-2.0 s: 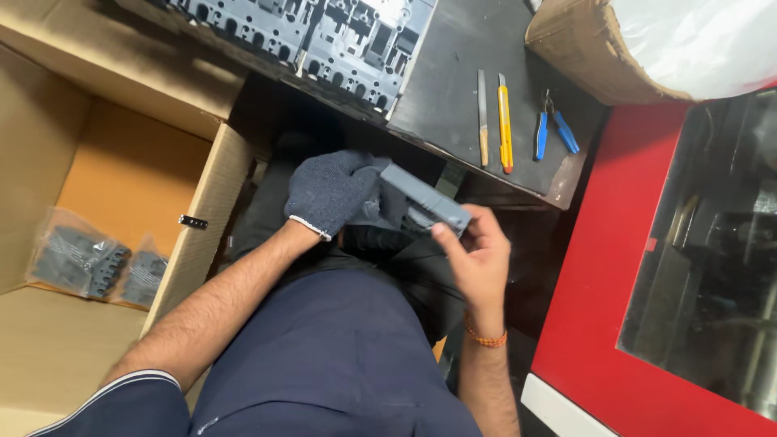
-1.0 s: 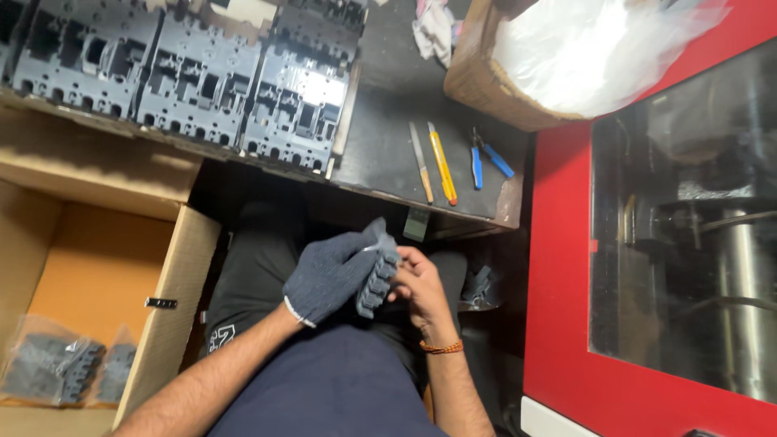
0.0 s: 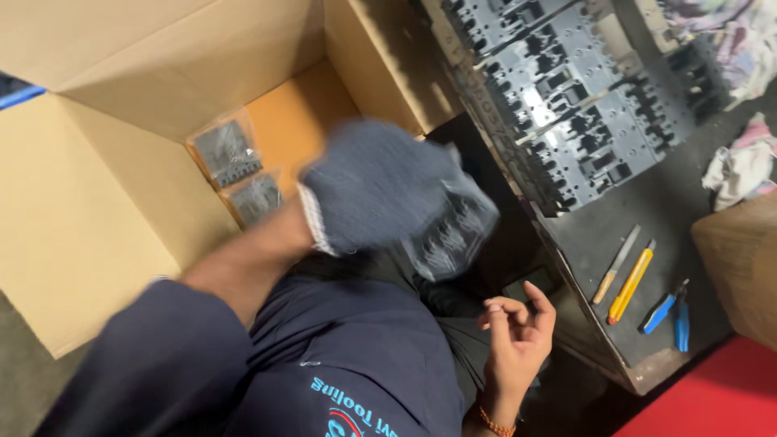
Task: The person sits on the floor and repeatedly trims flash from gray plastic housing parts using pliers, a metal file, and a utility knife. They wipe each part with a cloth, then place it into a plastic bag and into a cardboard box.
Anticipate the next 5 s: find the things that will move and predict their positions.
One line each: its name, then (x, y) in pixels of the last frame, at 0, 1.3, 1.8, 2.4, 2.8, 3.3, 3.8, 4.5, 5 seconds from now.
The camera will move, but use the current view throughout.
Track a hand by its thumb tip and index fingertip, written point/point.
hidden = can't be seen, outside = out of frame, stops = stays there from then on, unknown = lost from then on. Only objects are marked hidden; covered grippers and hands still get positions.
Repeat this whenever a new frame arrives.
gray plastic housing: (447, 228) (382, 146) stops
clear plastic bag: (449, 221) (385, 140) stops
gray plastic housing: hidden hidden outside (666, 90) (581, 100) stops
clear plastic bag: hidden hidden hidden hidden outside (615, 318) (501, 301) (520, 264) (510, 261)
left hand: (420, 181)/(415, 178) outside outside (740, 157)/outside (685, 148)/outside (600, 311)/(661, 266) (517, 288)/(512, 282) (479, 279)/(477, 271) (507, 244)/(513, 236)
right hand: (496, 308)/(525, 288) (443, 328)/(473, 280) (529, 329)/(540, 320) outside outside (624, 332)/(615, 314) (519, 316)/(535, 298) (531, 275)/(530, 274) (516, 293)/(530, 291)

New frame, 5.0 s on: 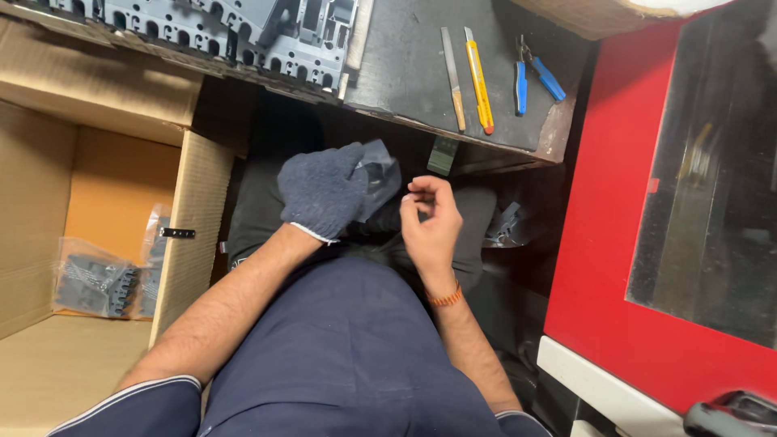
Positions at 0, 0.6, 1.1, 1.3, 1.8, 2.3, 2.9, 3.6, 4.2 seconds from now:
gray plastic housing: (237, 17) (237, 17) (237, 17) outside (262, 73) (388, 209) (400, 201) (393, 184) (203, 233)
clear plastic bag: (376, 180) (370, 164) (368, 191) (370, 195) (365, 191) (359, 192) (369, 161) (379, 165) (206, 225)
left hand: (359, 172)/(358, 159) (365, 190)/(362, 174) (347, 181)/(353, 171) (353, 187)/(357, 178) (347, 175)/(345, 174) (358, 165)/(358, 157) (395, 198)/(396, 175) (391, 202)/(384, 195) (153, 208)/(155, 218)
right hand: (408, 195)/(415, 183) (367, 173)/(357, 153) (369, 110)/(378, 88) outside (315, 121)/(330, 67) (401, 233)/(410, 204) (418, 214)/(428, 181) (410, 202)/(426, 168) (436, 193)/(452, 163)

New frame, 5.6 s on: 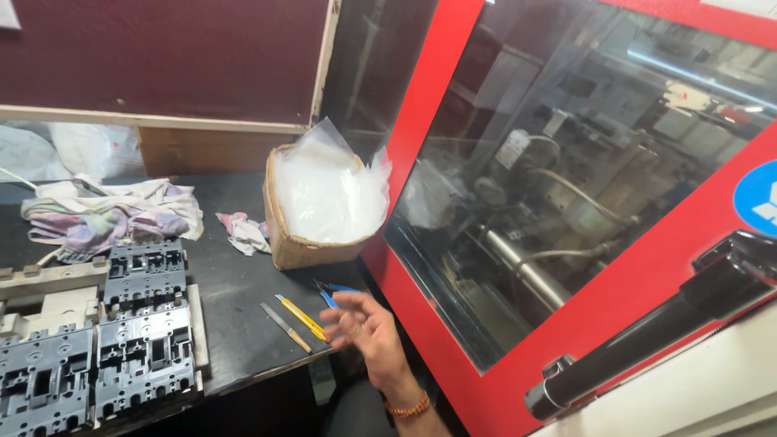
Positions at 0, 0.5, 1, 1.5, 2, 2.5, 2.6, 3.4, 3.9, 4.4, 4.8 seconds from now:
gray plastic housing: hidden (265, 236) (277, 411) (266, 436) outside (249, 405) (252, 402) (268, 306) (274, 303) (261, 296) (260, 324)
blue-handled pliers: (333, 295) (333, 295) (333, 295) (333, 295) (333, 295) (333, 295) (333, 295) (299, 394) (292, 367) (313, 362) (314, 391)
left hand: (126, 362)/(149, 347) (227, 242)/(252, 233) (220, 394)/(260, 387) (216, 408)/(256, 405) outside/(259, 414) (249, 422)/(238, 385) (247, 403)/(242, 380) (291, 309)/(275, 313) (293, 312)/(271, 311) (275, 303)/(254, 272) (282, 333)/(258, 319)
right hand: (345, 315)/(335, 297) (365, 252)/(299, 243) (317, 422)/(309, 375) outside/(307, 390) (300, 373)/(298, 384) (283, 319)/(282, 293) (297, 310)/(306, 285) (288, 417)/(293, 380) (294, 379)/(296, 337) (292, 384)/(314, 340) (297, 412)/(312, 379)

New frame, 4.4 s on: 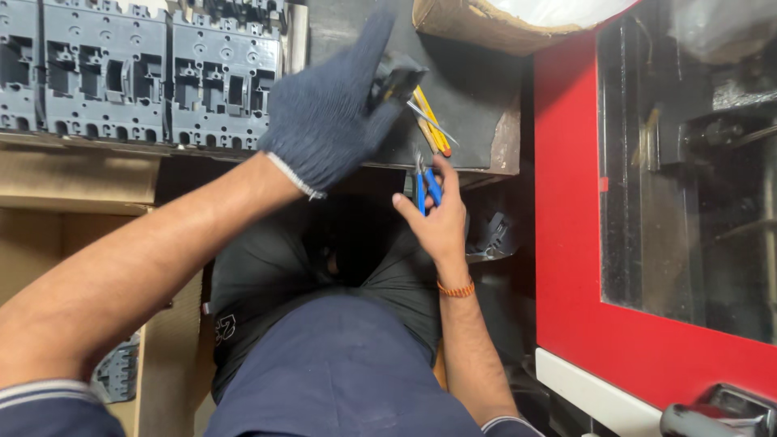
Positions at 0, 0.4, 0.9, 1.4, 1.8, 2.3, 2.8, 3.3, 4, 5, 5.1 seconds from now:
gray plastic housing: (388, 83) (378, 122) (386, 103) (389, 99) (394, 101) (393, 95) (384, 181) (313, 253) (380, 146) (409, 107) (410, 111)
blue-handled pliers: (426, 186) (417, 219) (412, 217) (382, 198) (375, 185) (454, 228) (465, 216) (462, 106) stops
metal file with wooden handle: (425, 131) (425, 131) (425, 131) (425, 131) (425, 131) (425, 131) (425, 131) (404, 97) (396, 205) (385, 174) (383, 178)
left hand: (405, 102)/(388, 37) (402, 145)/(377, 114) (384, 141)/(371, 106) (410, 116)/(387, 102) (413, 117)/(387, 107) (429, 126)/(388, 93) (401, 196)/(385, 149) (316, 244)/(317, 217) (410, 167)/(379, 148) (436, 134)/(401, 121) (435, 132)/(399, 119)
right hand: (397, 199)/(435, 159) (394, 226)/(417, 198) (387, 224)/(415, 191) (363, 210)/(392, 167) (363, 193)/(385, 149) (452, 218)/(450, 202) (445, 216)/(467, 191) (418, 117)/(425, 112) (401, 210)/(393, 226) (377, 168)/(375, 195) (381, 180)/(378, 206)

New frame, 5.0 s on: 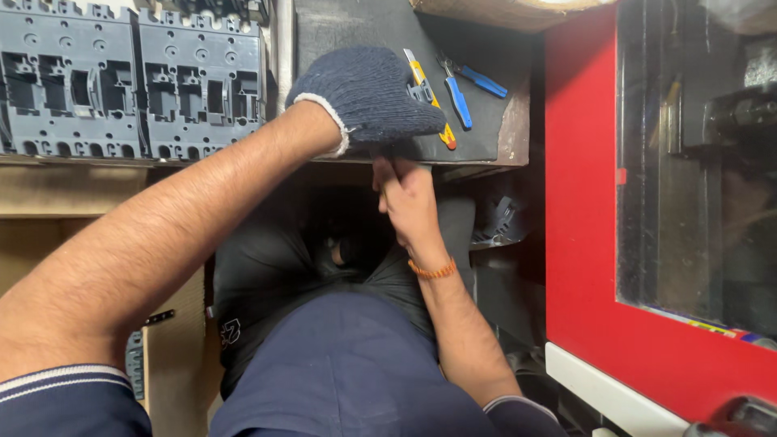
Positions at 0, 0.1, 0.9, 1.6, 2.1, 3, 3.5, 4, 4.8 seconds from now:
gray plastic housing: (410, 97) (411, 101) (409, 92) (408, 92) (411, 95) (404, 98) (423, 76) (394, 106) (394, 99)
metal file with wooden handle: (386, 172) (384, 177) (384, 190) (385, 200) (389, 209) (397, 224) (395, 220) (386, 192) hidden
left hand: (441, 126)/(402, 112) (440, 124)/(400, 109) (425, 119)/(391, 110) (420, 123)/(395, 89) (422, 119)/(390, 108) (407, 122)/(386, 92) (421, 90)/(433, 51) (390, 136)/(374, 129) (389, 126)/(358, 120)
right hand: (379, 163)/(378, 191) (384, 176)/(381, 203) (375, 152)/(374, 179) (390, 210)/(391, 234) (374, 150)/(375, 177) (404, 232)/(404, 256) (401, 229)/(402, 251) (391, 203)/(392, 226) (373, 152)/(373, 178)

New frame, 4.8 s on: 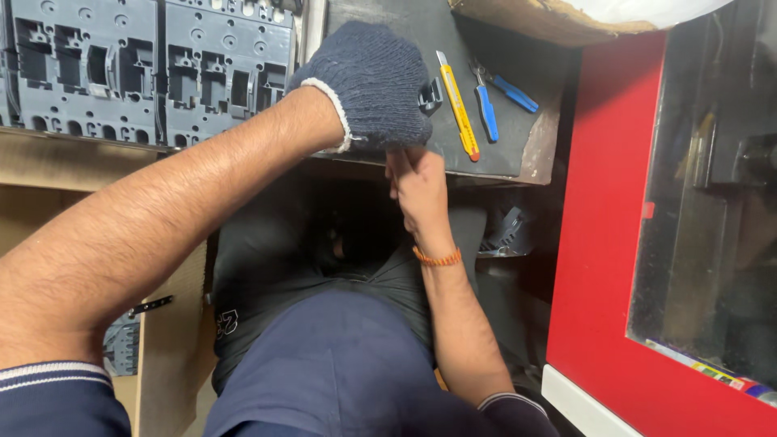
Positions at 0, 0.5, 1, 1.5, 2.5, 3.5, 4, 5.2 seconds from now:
gray plastic housing: (425, 97) (426, 95) (402, 116) (365, 223) (318, 229) (306, 235) (285, 243) (248, 244)
metal file with wooden handle: hidden hidden (405, 215) (429, 99) (392, 126) stops
yellow utility knife: (459, 107) (459, 107) (459, 107) (459, 107) (383, 262) (396, 243) (374, 287) (356, 271)
left hand: (415, 125)/(384, 113) (411, 122)/(387, 110) (438, 125)/(394, 110) (374, 245)/(388, 217) (305, 223)/(308, 198) (282, 230)/(294, 201) (238, 256)/(278, 224) (236, 267)/(277, 217)
right hand: (392, 148)/(389, 175) (394, 141)/(387, 162) (413, 225)/(407, 245) (431, 121)/(439, 120) (376, 251)/(372, 248) (379, 243)/(377, 229) (335, 271)/(341, 238) (349, 260)/(355, 249)

